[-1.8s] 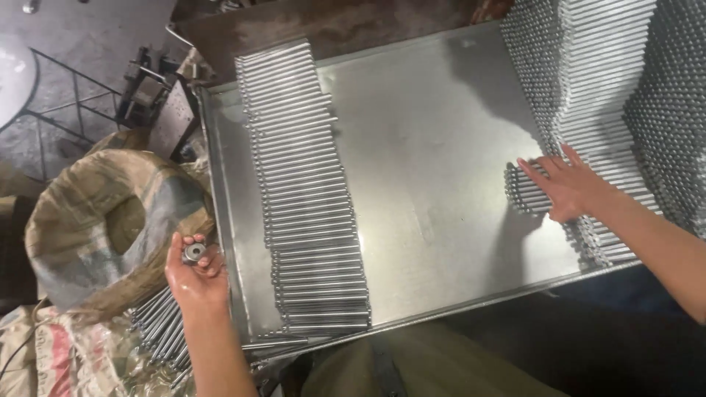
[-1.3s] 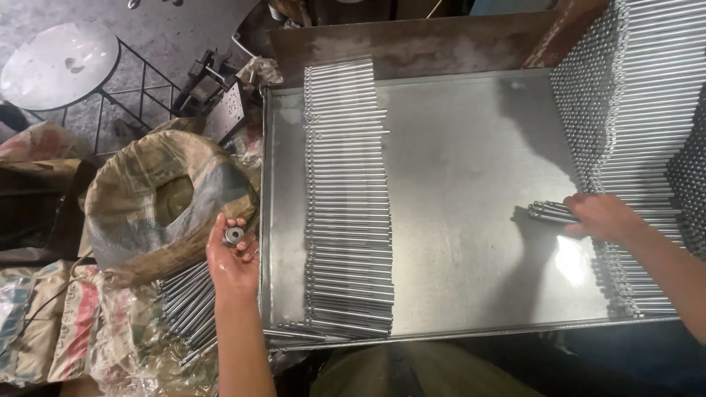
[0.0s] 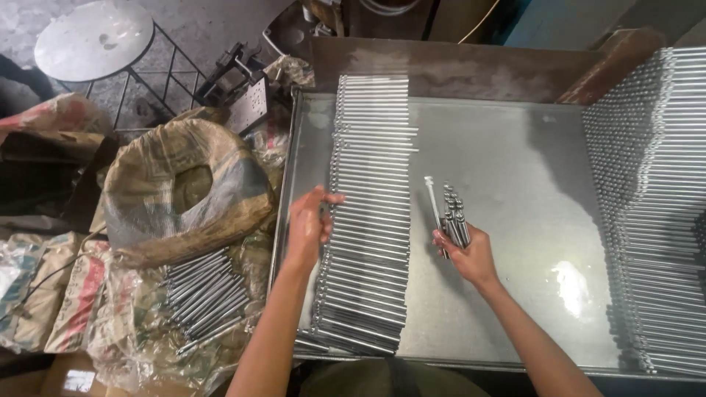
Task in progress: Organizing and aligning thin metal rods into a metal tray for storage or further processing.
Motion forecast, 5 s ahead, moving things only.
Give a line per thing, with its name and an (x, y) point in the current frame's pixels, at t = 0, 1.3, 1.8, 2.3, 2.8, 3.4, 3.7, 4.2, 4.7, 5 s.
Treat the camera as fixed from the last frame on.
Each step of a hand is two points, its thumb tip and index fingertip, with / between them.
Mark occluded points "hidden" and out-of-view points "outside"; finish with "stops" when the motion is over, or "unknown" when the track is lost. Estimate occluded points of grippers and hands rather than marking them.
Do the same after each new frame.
small round metal ring gauge: (325, 210) (335, 189) hidden hidden hidden hidden (327, 185) hidden hidden hidden
bundle of thin metal rods: (451, 221) (375, 191) (371, 180) (368, 195) (370, 186) (379, 175) (366, 195) (372, 191) (371, 198) (366, 195)
left hand: (319, 186)/(338, 203) (346, 154)/(349, 178) (325, 143)/(339, 166) (333, 153)/(347, 179) (330, 135)/(345, 165) (279, 122)/(306, 147) (331, 155)/(330, 182) (319, 152)/(342, 167) (321, 155)/(336, 182) (331, 156)/(334, 181)
right hand: (430, 234)/(436, 234) (370, 215)/(368, 211) (399, 201)/(384, 178) (394, 212)/(376, 184) (406, 201)/(375, 174) (406, 185)/(390, 171) (361, 205)/(357, 205) (404, 207)/(373, 174) (374, 205)/(365, 199) (369, 207)/(368, 188)

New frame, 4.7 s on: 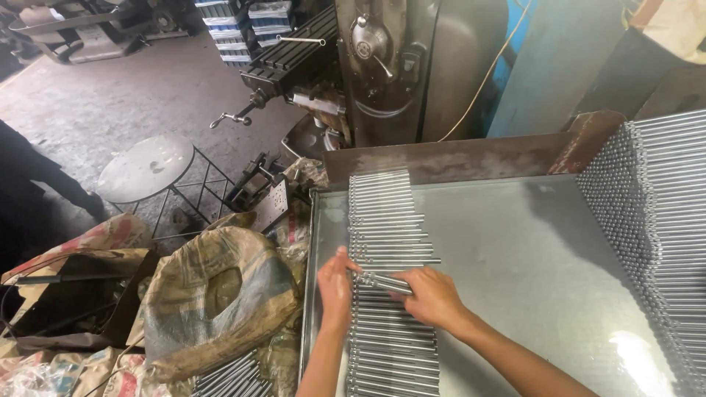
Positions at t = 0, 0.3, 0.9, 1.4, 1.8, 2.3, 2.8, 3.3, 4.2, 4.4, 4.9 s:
small round metal ring gauge: hidden hidden hidden hidden hidden (353, 304) hidden hidden hidden (344, 293) (342, 286)
bundle of thin metal rods: (390, 285) (386, 282) (385, 281) (381, 296) (377, 301) (381, 313) (378, 253) (380, 284) (378, 292) (372, 302) (371, 298)
left hand: (342, 250)/(357, 273) (351, 250)/(355, 272) (335, 255)/(353, 273) (351, 260)/(363, 286) (348, 267)/(365, 292) (339, 281)/(358, 305) (320, 251)/(343, 265) (348, 261)/(363, 277) (341, 263)/(355, 276) (337, 261)/(348, 283) (352, 265)/(362, 285)
right hand: (395, 292)/(385, 286) (390, 294)/(387, 275) (407, 292)/(392, 278) (377, 302)/(385, 315) (382, 311)/(375, 300) (376, 320)/(375, 330) (390, 255)/(381, 248) (384, 298)/(367, 291) (391, 297)/(390, 289) (382, 309)/(374, 301) (382, 310)/(370, 302)

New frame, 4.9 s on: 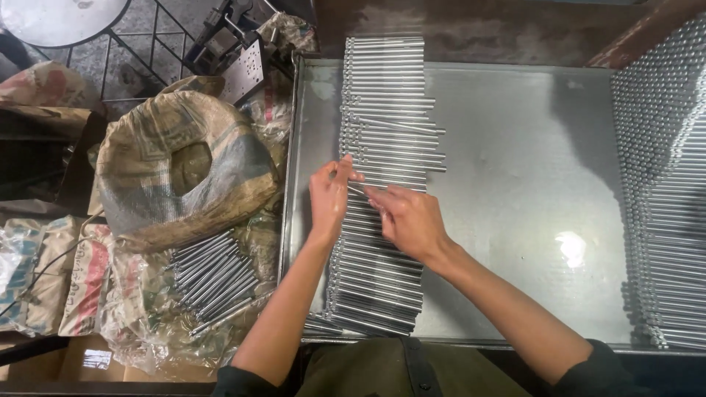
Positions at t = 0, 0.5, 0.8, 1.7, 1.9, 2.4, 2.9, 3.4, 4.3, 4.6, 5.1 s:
small round metal ring gauge: (334, 176) (329, 130) (341, 99) (342, 50) (345, 50) (339, 59) (349, 58) (339, 107) (322, 196) (291, 211) (302, 203)
bundle of thin metal rods: hidden hidden hidden hidden hidden hidden hidden hidden outside (684, 156) (543, 191)
left hand: (348, 153)/(358, 177) (347, 124)/(335, 99) (361, 96)/(343, 72) (360, 49)/(343, 27) (363, 49)/(347, 27) (357, 53)/(342, 31) (363, 57)/(347, 31) (333, 83)/(325, 71) (319, 178)/(325, 182) (289, 190)/(291, 196) (304, 188)/(302, 187)
right hand: (377, 207)/(364, 197) (401, 171)/(398, 144) (401, 154)/(399, 126) (406, 69)/(406, 48) (404, 75)/(400, 71) (402, 86)/(442, 39) (411, 36)/(437, 13) (598, 141)/(622, 128) outside (667, 174)/(680, 153) (532, 175)/(542, 175)

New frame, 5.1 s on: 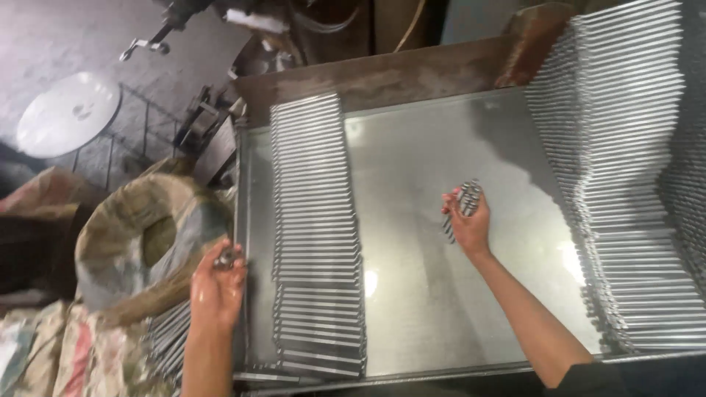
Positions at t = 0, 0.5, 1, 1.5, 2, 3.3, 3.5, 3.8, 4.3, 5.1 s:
small round metal ring gauge: (226, 259) (269, 240) (245, 222) (256, 209) (243, 197) hidden hidden hidden hidden hidden
bundle of thin metal rods: (462, 207) (345, 250) (287, 229) (301, 198) (294, 203) (279, 210) (281, 202) (279, 222) (288, 211) (278, 213)
left hand: (224, 245)/(225, 245) (259, 217)/(285, 228) (224, 196)/(249, 212) (222, 183)/(239, 192) (231, 182)/(241, 192) (233, 179)/(248, 202) (231, 179)/(258, 190) (244, 183)/(263, 208) (229, 187)/(252, 201) (244, 184)/(262, 204)
right hand: (448, 195)/(457, 193) (341, 275)/(345, 271) (303, 240)/(291, 223) (327, 214)/(304, 194) (324, 209)/(298, 191) (302, 228)/(295, 213) (311, 211)/(289, 192) (300, 233)/(292, 218) (298, 227)/(297, 209) (275, 227)/(290, 221)

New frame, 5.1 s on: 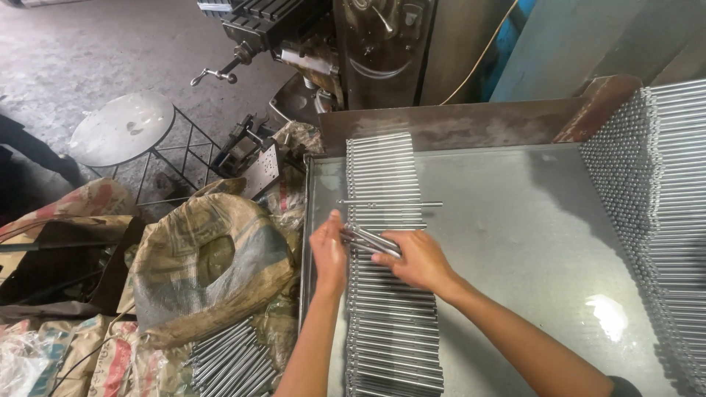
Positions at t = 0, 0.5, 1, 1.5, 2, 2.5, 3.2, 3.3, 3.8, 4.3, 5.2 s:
small round metal ring gauge: hidden hidden hidden hidden hidden hidden (336, 209) (340, 207) (351, 210) (319, 247) (290, 284)
bundle of thin metal rods: (375, 243) (372, 249) (375, 249) (373, 250) (371, 244) (375, 253) (376, 207) hidden hidden hidden hidden
left hand: (334, 213)/(349, 233) (343, 213)/(358, 237) (337, 210)/(355, 231) (331, 220)/(355, 243) (339, 219)/(355, 239) (344, 225)/(360, 245) (350, 207)/(336, 188) (355, 207)/(341, 189) (364, 210)/(349, 188) (336, 232)/(330, 229) (292, 260)/(290, 257)
right hand: (374, 257)/(385, 252) (373, 263)/(376, 262) (388, 255)/(376, 247) (384, 257)/(383, 259) (386, 257)/(373, 248) (386, 270)/(369, 255) (390, 223)/(383, 206) (402, 206)/(409, 179) (409, 196)/(435, 175) (697, 178)/outside (630, 183)/(651, 150)

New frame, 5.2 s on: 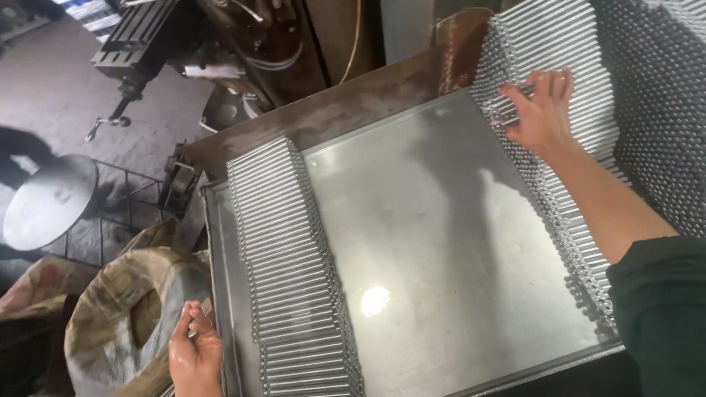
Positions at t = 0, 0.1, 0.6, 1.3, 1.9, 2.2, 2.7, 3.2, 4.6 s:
small round metal ring gauge: (192, 332) (181, 349) (181, 336) (245, 311) (234, 312) hidden hidden hidden hidden
bundle of thin metal rods: (523, 103) (521, 93) (399, 219) (271, 329) (250, 316) (266, 295) (266, 312) (244, 308) (255, 298)
left hand: (187, 308)/(188, 305) (176, 326)/(175, 320) (165, 321)/(177, 319) (227, 284)/(250, 299) (220, 287)/(242, 304) (187, 283)/(211, 293) (220, 278)/(245, 297) (222, 272)/(246, 290) (197, 285)/(227, 290)
right hand: (502, 126)/(505, 89) (510, 121)/(509, 99) (376, 203)/(391, 188) (258, 344)/(271, 346) (245, 340)/(258, 338) (293, 303)/(267, 285) (287, 328)/(269, 300) (242, 333)/(254, 330) (286, 299)/(249, 285)

